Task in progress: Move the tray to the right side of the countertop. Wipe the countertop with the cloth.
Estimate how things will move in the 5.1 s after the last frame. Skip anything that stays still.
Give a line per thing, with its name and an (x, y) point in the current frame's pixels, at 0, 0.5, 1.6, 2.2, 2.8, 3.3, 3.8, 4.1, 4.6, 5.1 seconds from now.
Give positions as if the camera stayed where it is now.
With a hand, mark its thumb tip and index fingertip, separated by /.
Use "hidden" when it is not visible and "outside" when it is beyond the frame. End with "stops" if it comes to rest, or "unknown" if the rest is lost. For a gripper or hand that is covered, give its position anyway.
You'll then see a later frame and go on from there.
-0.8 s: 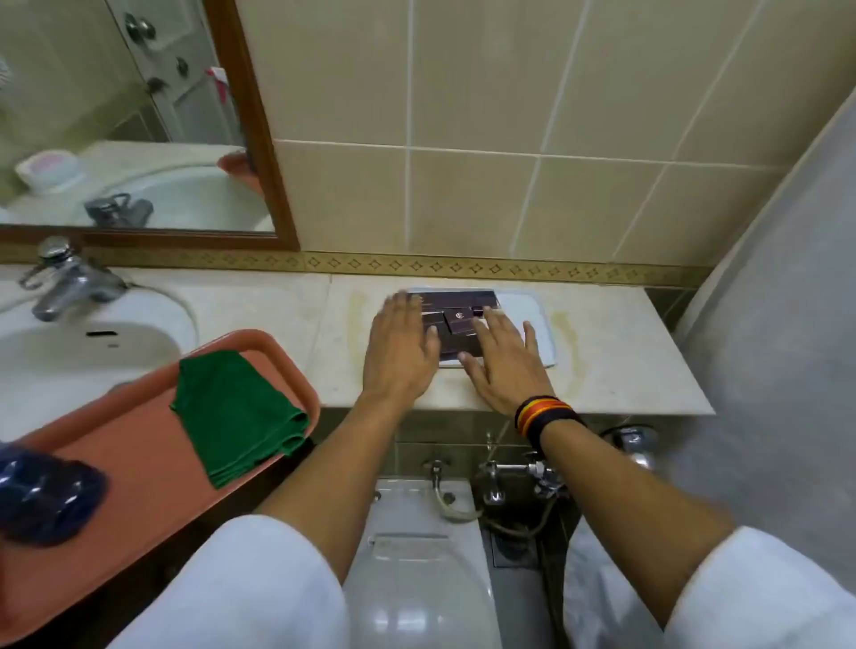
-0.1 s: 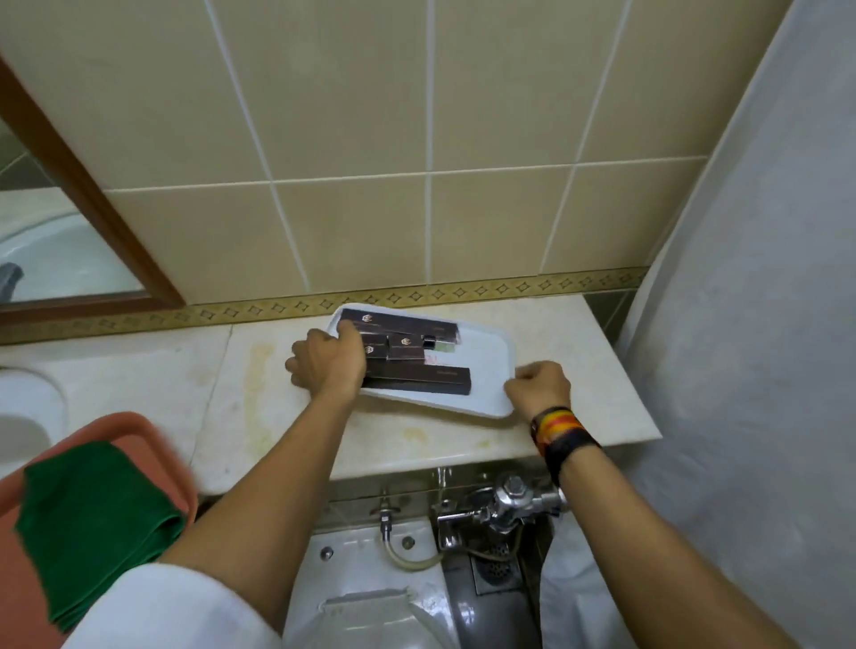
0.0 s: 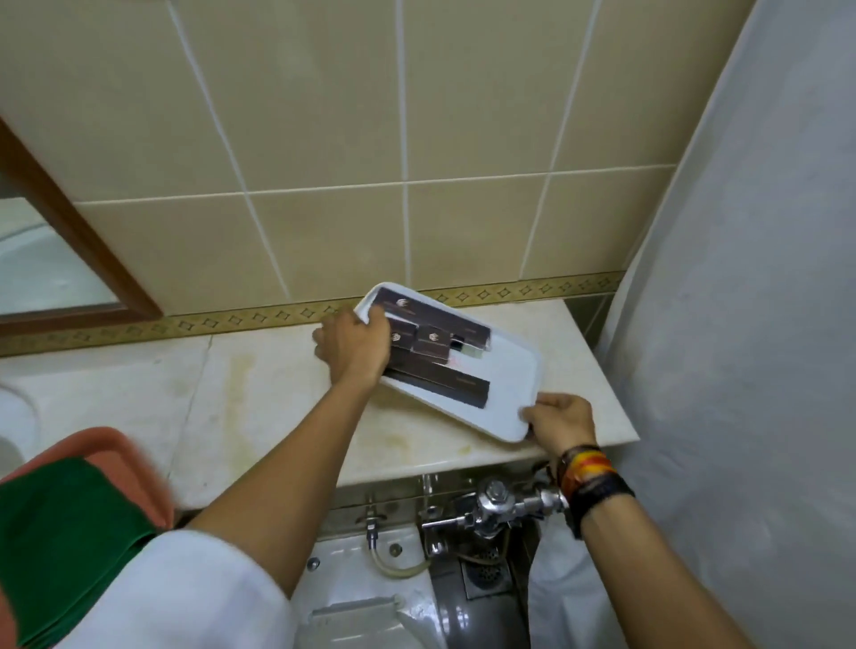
white tray with toiletries: (445, 361) (586, 377) (568, 369) stops
green cloth: (64, 546) (64, 546) (64, 546) (122, 469) (386, 429) (433, 358) (450, 351) (380, 399) (299, 419) (276, 411)
left hand: (367, 309)/(359, 319) (538, 305)/(528, 297) outside (107, 445)/(104, 414) (337, 413)/(336, 375) (353, 426)/(356, 383) (355, 424)/(356, 380) (323, 412)/(322, 369) (318, 384)/(285, 362) (321, 382)/(304, 348)
right hand: (521, 416)/(524, 404) (604, 446)/(616, 446) (101, 503)/(102, 446) (168, 492)/(162, 441) (360, 423)/(381, 385) (409, 344)/(428, 319) (434, 331)/(458, 312) (350, 387)/(360, 360) (434, 372)/(456, 356) (424, 373)/(446, 360)

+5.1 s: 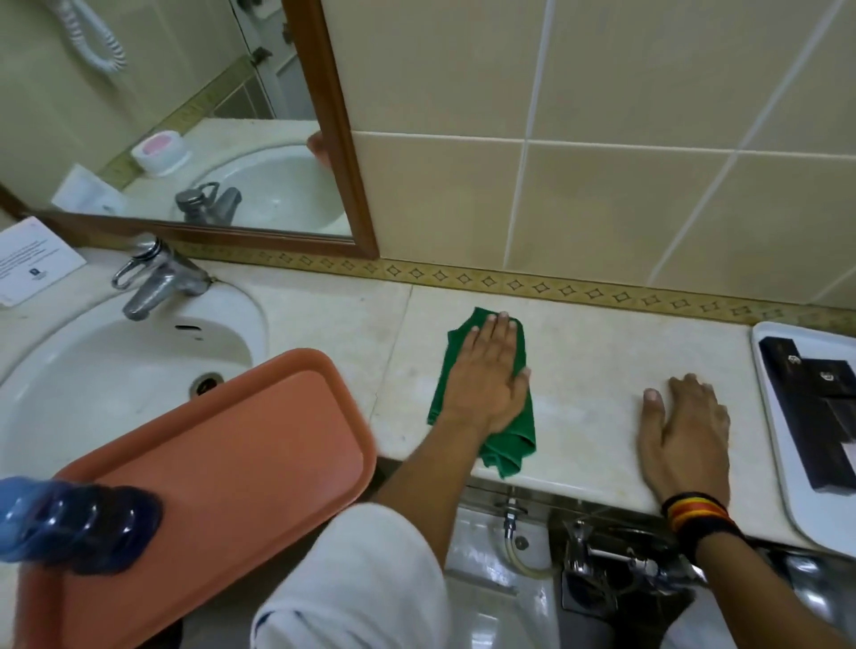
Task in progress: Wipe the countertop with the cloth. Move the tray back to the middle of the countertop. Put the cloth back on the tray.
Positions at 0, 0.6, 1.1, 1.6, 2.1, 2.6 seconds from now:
white tray with toiletries: (829, 431) (829, 431) outside (720, 414) (622, 393) (626, 407)
green cloth: (484, 391) (465, 407) (453, 386) (453, 386) (432, 383) (419, 373)
left hand: (527, 369)/(510, 326) (482, 379)/(454, 337) (667, 350)/(638, 316) (632, 336)/(601, 353) (465, 335)/(457, 328) (402, 342)/(396, 344)
right hand: (656, 394)/(675, 382) (673, 422)/(670, 402) outside outside (715, 389)/(735, 373) (447, 396)/(451, 366)

